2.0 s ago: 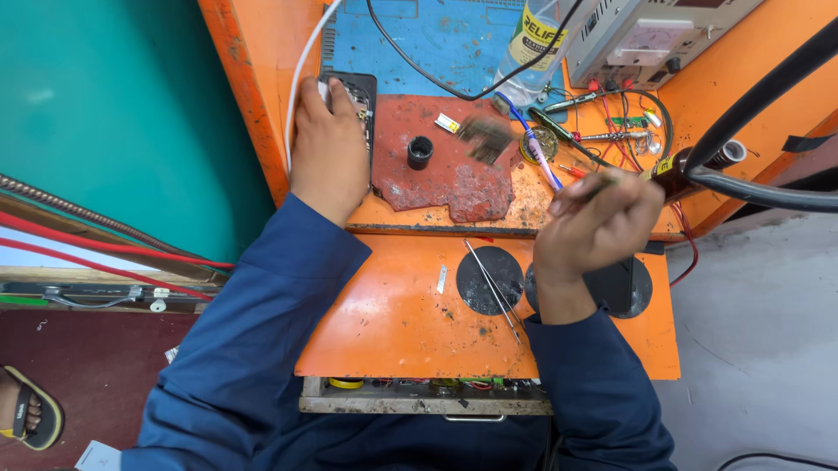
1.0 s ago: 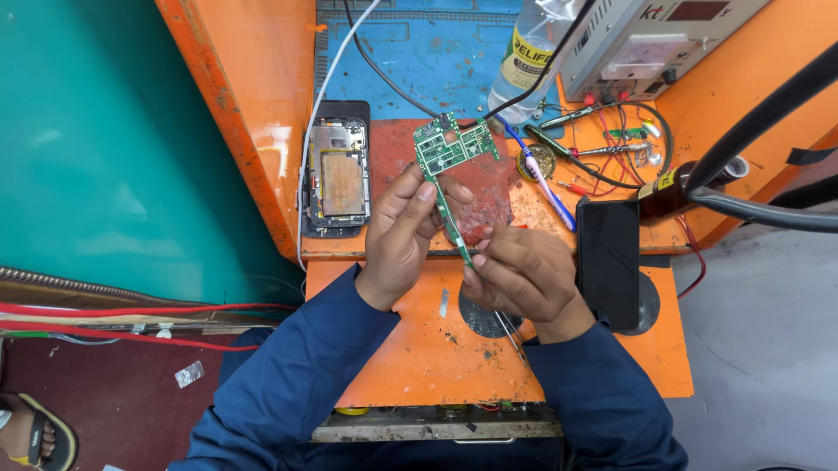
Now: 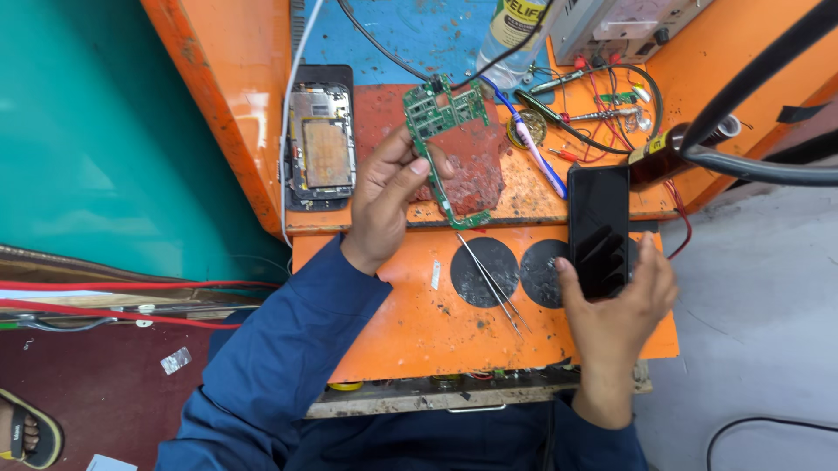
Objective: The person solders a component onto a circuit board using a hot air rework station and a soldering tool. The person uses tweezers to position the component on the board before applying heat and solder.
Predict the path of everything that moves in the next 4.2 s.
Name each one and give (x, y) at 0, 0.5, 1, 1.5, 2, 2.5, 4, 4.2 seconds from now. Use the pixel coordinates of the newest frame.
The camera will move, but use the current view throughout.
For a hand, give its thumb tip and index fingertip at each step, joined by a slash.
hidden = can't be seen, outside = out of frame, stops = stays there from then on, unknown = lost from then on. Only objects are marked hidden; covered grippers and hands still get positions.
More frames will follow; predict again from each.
green L-shaped circuit board: (439, 111) (447, 118) (441, 112) (432, 105) (429, 109) (433, 114) (401, 98) (391, 106)
metal tweezers: (488, 281) (488, 281) (488, 281) (488, 281) (488, 282) (488, 281) (522, 320) (533, 374)
left hand: (422, 161)/(439, 118) (436, 170)/(448, 125) (451, 176)/(447, 132) (441, 168)/(437, 126) (440, 178)/(432, 122) (440, 180)/(433, 123) (424, 163)/(407, 103) (418, 163)/(396, 107)
right hand: (560, 262)/(646, 231) (571, 249)/(666, 225) (572, 248)/(669, 219) (583, 301)/(592, 301) (498, 307)/(510, 304) (500, 300)/(513, 298) (537, 325)/(539, 309) (565, 376)/(552, 367)

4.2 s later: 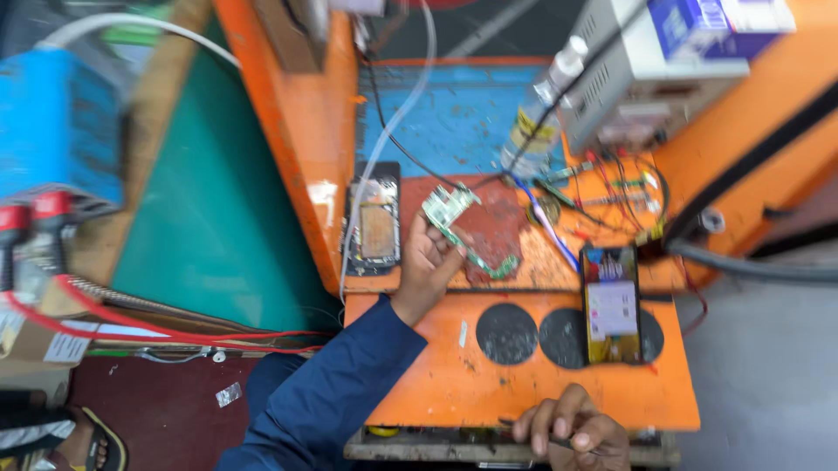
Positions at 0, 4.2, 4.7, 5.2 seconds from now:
green L-shaped circuit board: (446, 207) (465, 255) stops
left hand: (464, 250)/(450, 207) (454, 285)/(466, 231) (451, 283)/(469, 223) (453, 285)/(474, 226)
right hand: (585, 446)/(573, 435) outside outside outside

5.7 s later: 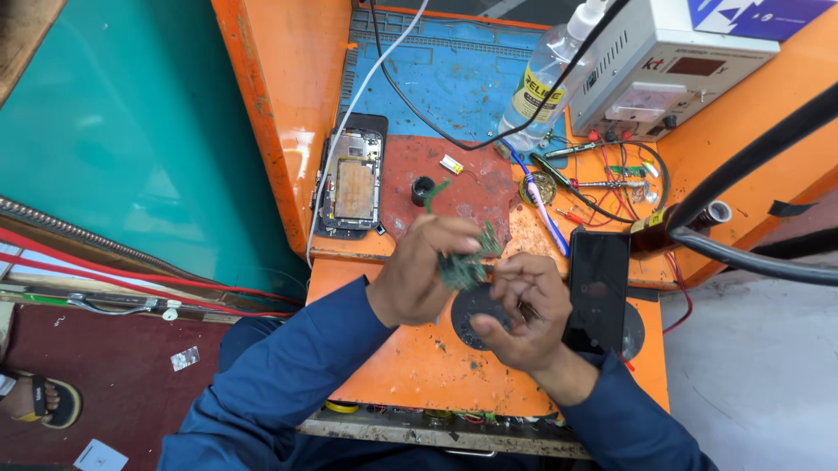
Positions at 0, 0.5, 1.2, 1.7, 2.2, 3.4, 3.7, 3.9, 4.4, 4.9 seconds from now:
green L-shaped circuit board: (463, 267) (516, 245) (517, 264) (508, 260) (505, 256) stops
metal tweezers: (521, 304) (558, 288) (569, 289) (562, 285) (564, 287) hidden hidden hidden hidden hidden
left hand: (457, 259)/(462, 233) (466, 239)/(477, 220) (455, 253)/(480, 235) (478, 281)/(490, 237) (478, 283)/(486, 237) stops
right hand: (479, 309)/(500, 270) (521, 266)/(510, 253) (534, 261)/(525, 276) (555, 256)/(517, 277) (554, 257)/(517, 279) (539, 261)/(515, 282) stops

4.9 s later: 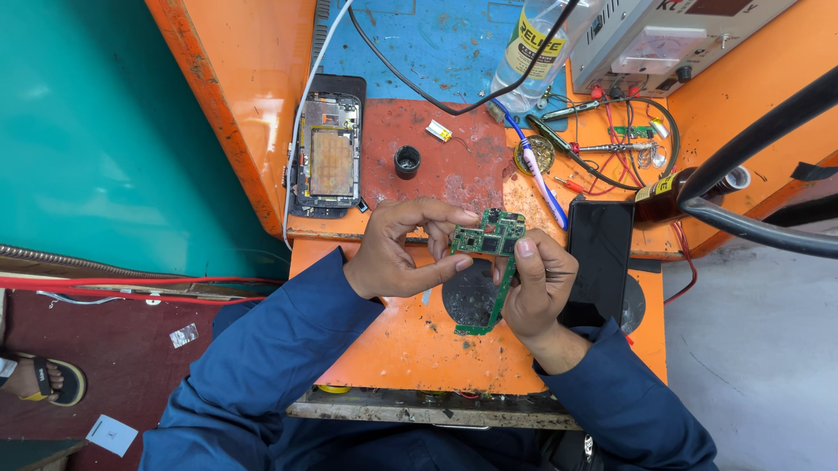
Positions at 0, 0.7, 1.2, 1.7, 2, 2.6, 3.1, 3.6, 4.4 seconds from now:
green L-shaped circuit board: (492, 235) (490, 236) (494, 215) (431, 303) (418, 321) (422, 328) (408, 323) (405, 336) (412, 294)
metal tweezers: hidden hidden (560, 262) (483, 276) (467, 289) (483, 305) (534, 305) (484, 329) (554, 274)
left hand: (464, 266)/(471, 221) (461, 260)/(470, 219) (461, 257)/(449, 196) (379, 384)/(377, 333) (374, 372)/(374, 340) (415, 349)/(413, 314) (425, 332)/(415, 287) (394, 344)/(419, 316) (421, 337)/(415, 295)
right hand: (529, 243)/(504, 265) (525, 244)/(505, 259) (529, 235)/(517, 228) (460, 287)/(457, 278) (449, 299)/(447, 278) (494, 299)/(450, 253) (539, 283)/(509, 270) (499, 305)/(494, 266) (499, 248)/(489, 232)

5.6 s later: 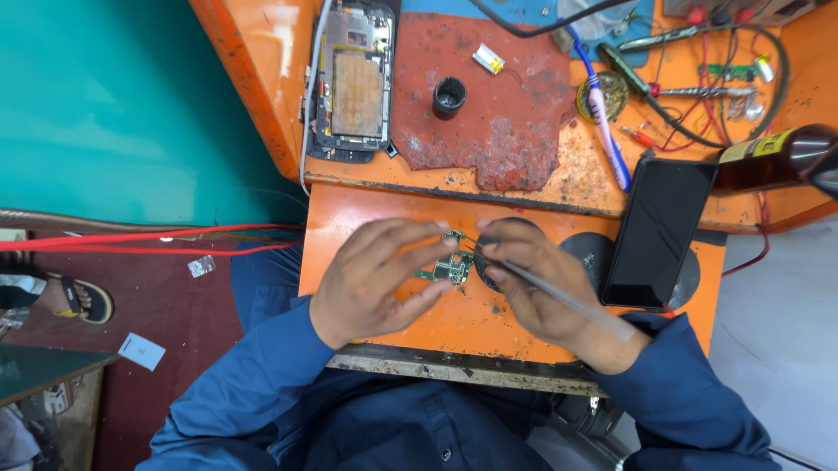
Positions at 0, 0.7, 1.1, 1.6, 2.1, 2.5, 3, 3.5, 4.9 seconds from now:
metal tweezers: (547, 287) (384, 255) (355, 232) (339, 242) (318, 354) outside (533, 420) (371, 232) (538, 300)
black hot air gun with hose: hidden hidden hidden hidden (631, 307) (543, 444) (547, 359) (656, 269) (550, 244)
left hand: (447, 285)/(449, 239) (415, 269)/(417, 252) (384, 240)/(381, 222) (368, 245)/(367, 228) (368, 361)/(362, 335) outside outside/(552, 449) (432, 253)/(436, 239) (554, 340)/(565, 305)
right hand: (489, 268)/(491, 250) (691, 282)/(736, 276) (761, 349)/(793, 342) (778, 394)/(806, 377) outside outside outside/(667, 410) outside/(758, 257) (623, 314)/(640, 201)

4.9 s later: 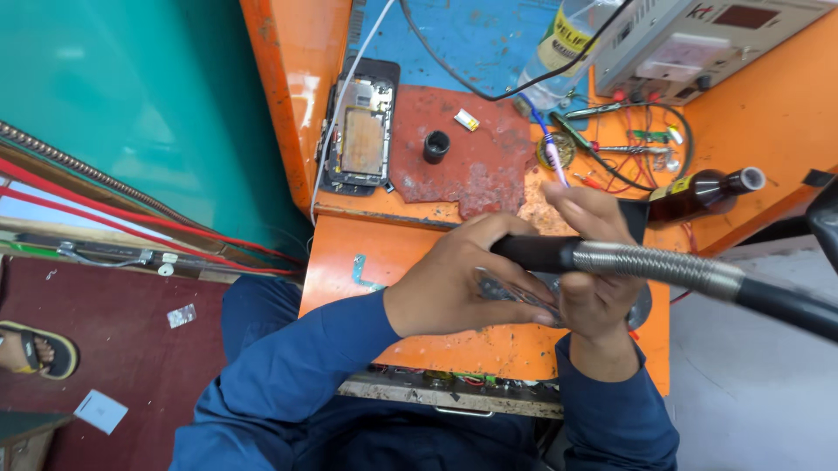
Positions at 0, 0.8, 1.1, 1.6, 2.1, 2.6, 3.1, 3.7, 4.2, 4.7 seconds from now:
metal tweezers: (521, 296) (563, 311) (573, 300) (525, 303) (525, 287) (527, 283) (528, 291) stops
black hot air gun with hose: (528, 251) (501, 198) (498, 195) (502, 185) stops
left hand: (536, 327)/(542, 298) (482, 324)/(521, 232) (495, 242)/(524, 225) (496, 230)/(526, 219) (496, 228)/(523, 213) (495, 229)/(511, 223) (491, 230)/(501, 228) stops
right hand: (581, 286)/(586, 211) (563, 302)/(550, 277) (521, 320)/(527, 307) (488, 300)/(495, 293) (491, 286)/(503, 279) (491, 284)/(504, 275) (491, 290)/(506, 284) stops

